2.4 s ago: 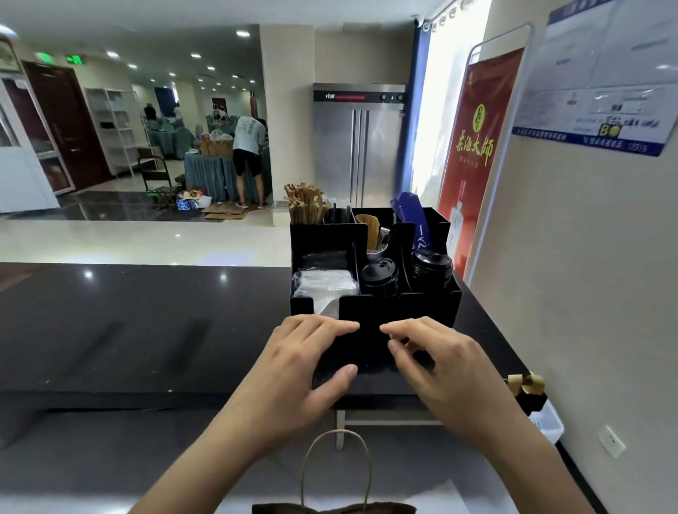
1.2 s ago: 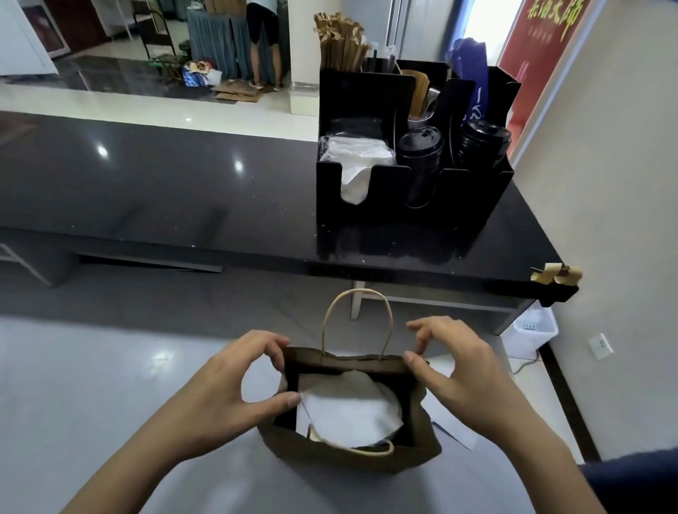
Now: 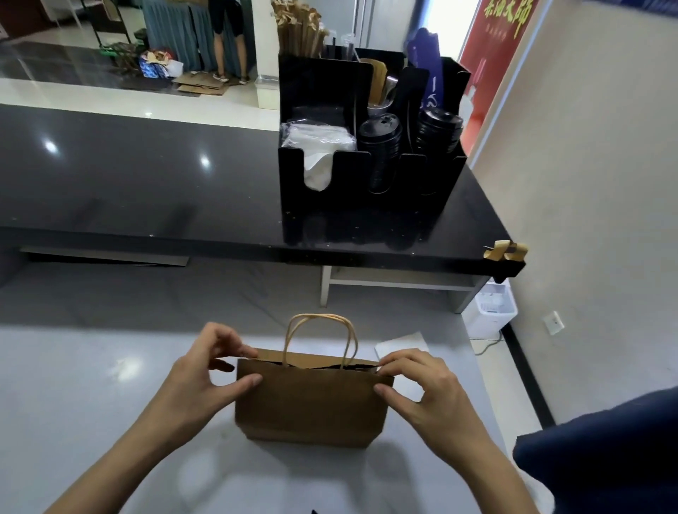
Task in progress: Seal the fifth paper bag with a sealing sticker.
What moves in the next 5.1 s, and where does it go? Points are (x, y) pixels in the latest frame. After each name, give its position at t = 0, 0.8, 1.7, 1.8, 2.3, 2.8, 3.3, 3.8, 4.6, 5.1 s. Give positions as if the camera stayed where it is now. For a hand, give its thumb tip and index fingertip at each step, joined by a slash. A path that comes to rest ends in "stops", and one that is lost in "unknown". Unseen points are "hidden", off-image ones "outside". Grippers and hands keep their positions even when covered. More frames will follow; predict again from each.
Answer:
brown paper bag with handles: (312, 397) (325, 393) (325, 386) (325, 385) (321, 393) (297, 411) (290, 404) (311, 402) (240, 431) (235, 426)
tan sealing sticker: (497, 250) (501, 249) (492, 260) (489, 250) (442, 264) (339, 358) (262, 424) (266, 378) (263, 361) (262, 355)
left hand: (257, 380)/(242, 350) (256, 385)/(264, 360) (264, 370)/(266, 353) (267, 369)/(268, 353) (264, 374)/(273, 363) (261, 382)/(266, 372) (258, 394)/(259, 381) (253, 398)/(260, 384) (250, 393)/(257, 384) (248, 393)/(258, 382)
right hand: (377, 389)/(377, 379) (504, 256)/(510, 254) (489, 255)/(501, 255) (485, 245)/(498, 246) (438, 256)/(441, 256) (340, 346)/(337, 328) (271, 417)/(272, 417) (268, 383)/(262, 368) (258, 390)/(245, 348) (259, 369)/(251, 357)

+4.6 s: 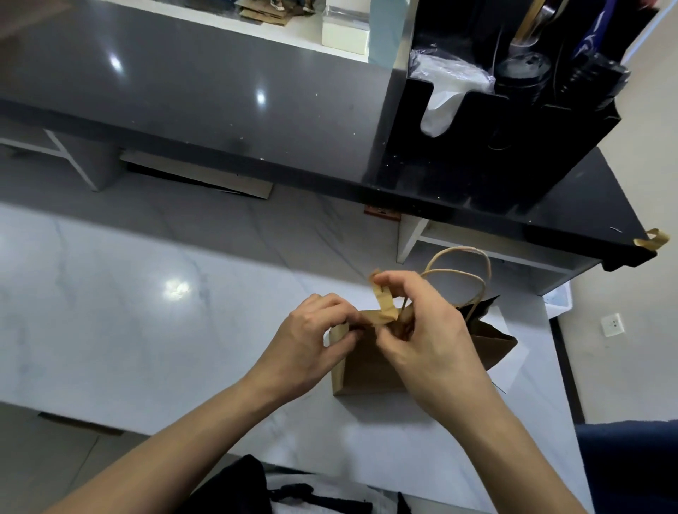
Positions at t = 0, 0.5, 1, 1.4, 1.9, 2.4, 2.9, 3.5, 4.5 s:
brown paper bag with handles: (379, 362) (378, 359) (376, 359) (377, 357) (373, 360) (406, 337) (400, 332) (402, 333) (415, 343)
tan sealing sticker: (385, 301) (381, 295) (366, 308) (370, 294) (377, 321) (372, 332) (371, 337) (370, 337) (371, 348)
left hand: (358, 330)/(364, 322) (356, 329)/(366, 321) (356, 328)/(360, 320) (354, 329)/(361, 318) (355, 331)/(364, 319) (357, 340)/(355, 313) stops
right hand: (379, 328)/(372, 285) (379, 308)/(374, 295) (362, 302)/(367, 296) (370, 311)/(370, 303) (381, 330)/(402, 330) (378, 324)/(405, 334) (376, 326)/(402, 330) (369, 323)/(400, 330) (368, 350)/(401, 356)

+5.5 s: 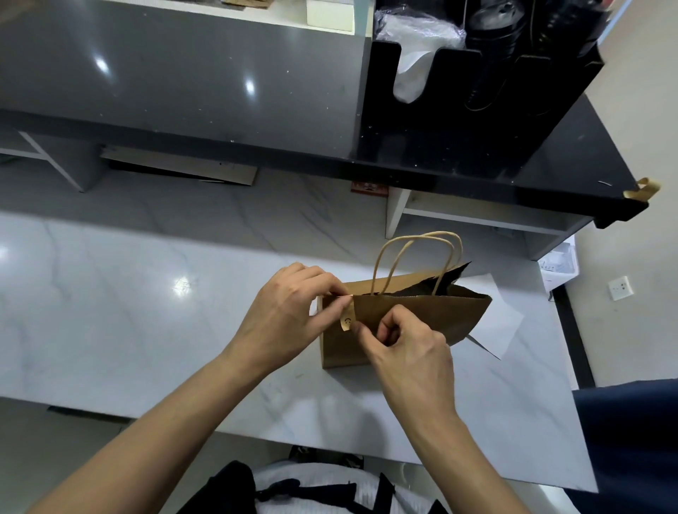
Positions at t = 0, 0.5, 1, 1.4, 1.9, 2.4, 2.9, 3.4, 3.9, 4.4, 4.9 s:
brown paper bag with handles: (400, 316) (396, 315) (380, 325) (385, 328) (391, 326) (411, 331) (419, 326) (416, 313) stops
tan sealing sticker: (347, 315) (344, 306) (331, 300) (326, 294) (324, 286) stops
tan sealing sticker: (642, 190) (642, 190) (642, 190) (642, 190) (642, 190) (642, 190) (642, 190) (642, 190) (643, 190) (657, 172) (531, 223)
left hand: (347, 299)/(343, 296) (349, 324)/(348, 288) (331, 313)/(339, 282) (327, 309)/(338, 278) (347, 280)/(342, 257) (413, 307)/(420, 267) (437, 304)/(453, 231) (434, 301)/(451, 231) (432, 304)/(443, 237) (435, 299)/(444, 235) (440, 291)/(442, 250)
right hand: (357, 319)/(383, 340) (355, 319)/(383, 339) (418, 304)/(438, 319) (435, 316)/(459, 301) (446, 310)/(450, 301) (452, 306)/(462, 297) (456, 295)/(470, 289) (628, 205)/(644, 206) (649, 185)/(646, 189) outside/(651, 172) (541, 229)/(550, 213)

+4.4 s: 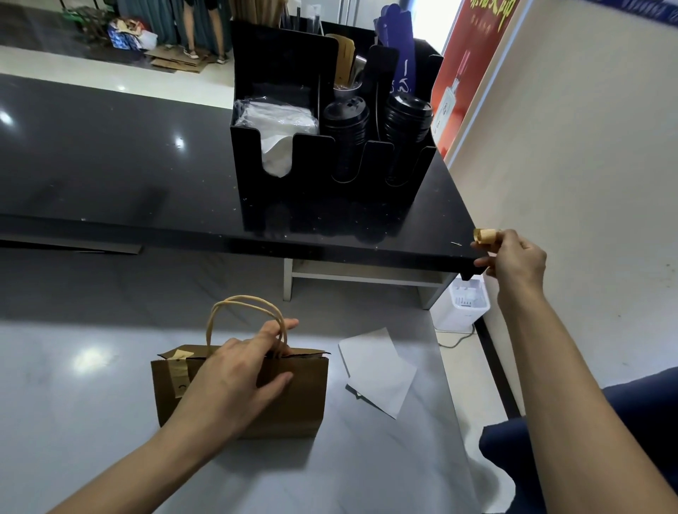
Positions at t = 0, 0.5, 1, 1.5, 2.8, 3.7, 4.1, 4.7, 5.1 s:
brown paper bag with handles: (265, 401) (265, 404) (266, 408) (266, 411) (263, 414) (267, 418) (267, 420) (269, 417) (257, 406)
tan sealing sticker: (485, 236) (386, 290) (316, 358) (302, 368) (305, 388) (308, 391) (307, 393) (305, 393) (298, 396)
left hand: (295, 379)/(296, 312) (297, 371)/(297, 327) (299, 364)/(296, 352) (299, 370)/(292, 355) (301, 366)/(314, 359) (313, 364)/(317, 361) (314, 363)/(316, 361) (297, 367)/(306, 335) (211, 401)/(228, 365)
right hand: (498, 240)/(479, 238) (391, 297)/(397, 281) (320, 344)/(322, 347) (315, 347)/(333, 348) (310, 382)/(331, 386) (316, 392)/(324, 392) (316, 391)/(323, 392) (319, 390)/(327, 387) (318, 397)/(326, 385)

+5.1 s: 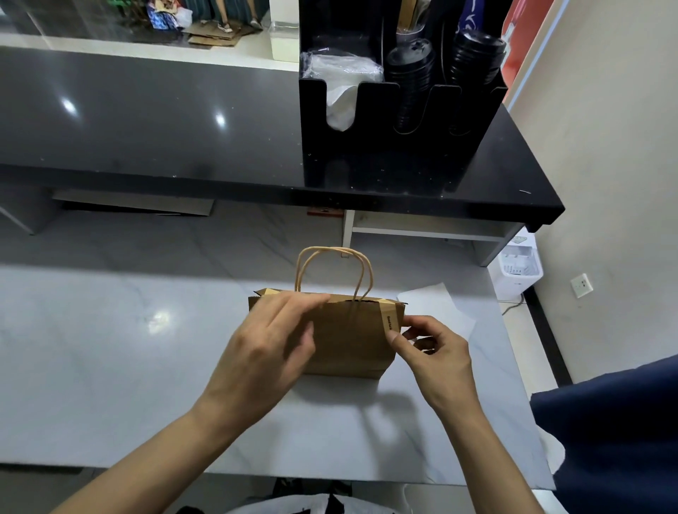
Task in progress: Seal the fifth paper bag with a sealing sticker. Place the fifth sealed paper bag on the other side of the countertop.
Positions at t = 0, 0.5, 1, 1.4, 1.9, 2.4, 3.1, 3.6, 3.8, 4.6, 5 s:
brown paper bag with handles: (337, 337) (325, 334) (333, 332) (339, 319) (308, 307) (143, 333) outside outside outside outside outside
tan sealing sticker: (389, 316) outside stops
left hand: (308, 322)/(320, 292) (265, 354)/(255, 313) (270, 352)/(264, 316) (281, 346)/(272, 303) (245, 341)/(226, 291) (90, 397)/(19, 354) outside outside outside outside outside
right hand: (392, 331)/(399, 321) (366, 369)/(393, 331) (373, 359)/(384, 336) (391, 334)/(404, 318) (352, 320)/(374, 282) (206, 322)/(220, 269) outside outside outside outside outside

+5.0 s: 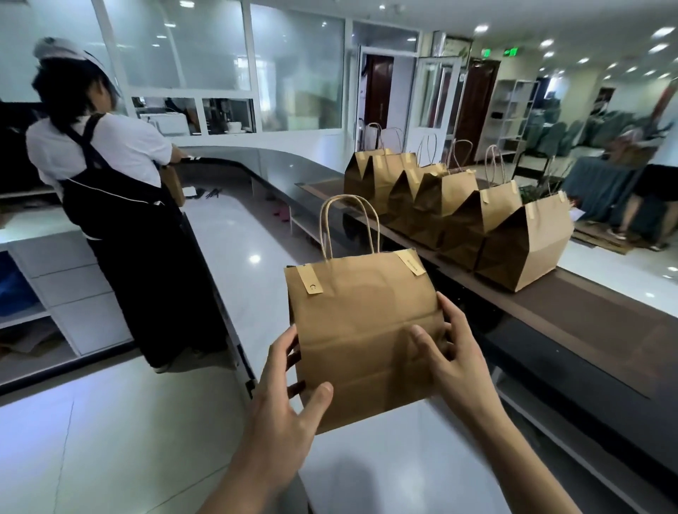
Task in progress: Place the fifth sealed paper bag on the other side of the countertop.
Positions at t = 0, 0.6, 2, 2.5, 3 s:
brown paper bag with handles: (366, 337) (429, 268) (559, 264) (570, 255) (574, 254)
left hand: (327, 385)/(302, 324) (393, 302)/(385, 250) (574, 319)/(586, 267) (585, 310)/(595, 264) (585, 303)/(594, 268)
right hand: (414, 330)/(440, 289) (486, 265)/(507, 248) (603, 266)/(610, 259) (606, 267)/(607, 260) (613, 270)/(615, 264)

